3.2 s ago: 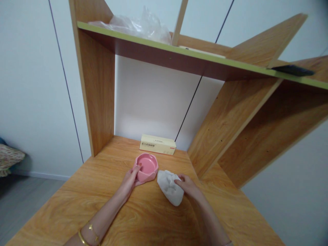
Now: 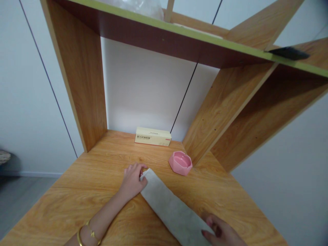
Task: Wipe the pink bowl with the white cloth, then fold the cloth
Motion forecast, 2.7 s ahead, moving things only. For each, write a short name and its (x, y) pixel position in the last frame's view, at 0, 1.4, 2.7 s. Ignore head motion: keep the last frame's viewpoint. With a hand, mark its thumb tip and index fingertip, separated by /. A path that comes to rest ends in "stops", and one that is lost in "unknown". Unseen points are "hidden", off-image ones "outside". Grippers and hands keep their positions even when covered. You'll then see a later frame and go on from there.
white cloth: (174, 212) (166, 198) (191, 186)
left hand: (143, 178)/(147, 169) (148, 180)/(153, 179) (142, 177)/(146, 181)
right hand: (205, 228)/(213, 231) (179, 199)/(175, 199) (161, 177)/(156, 174)

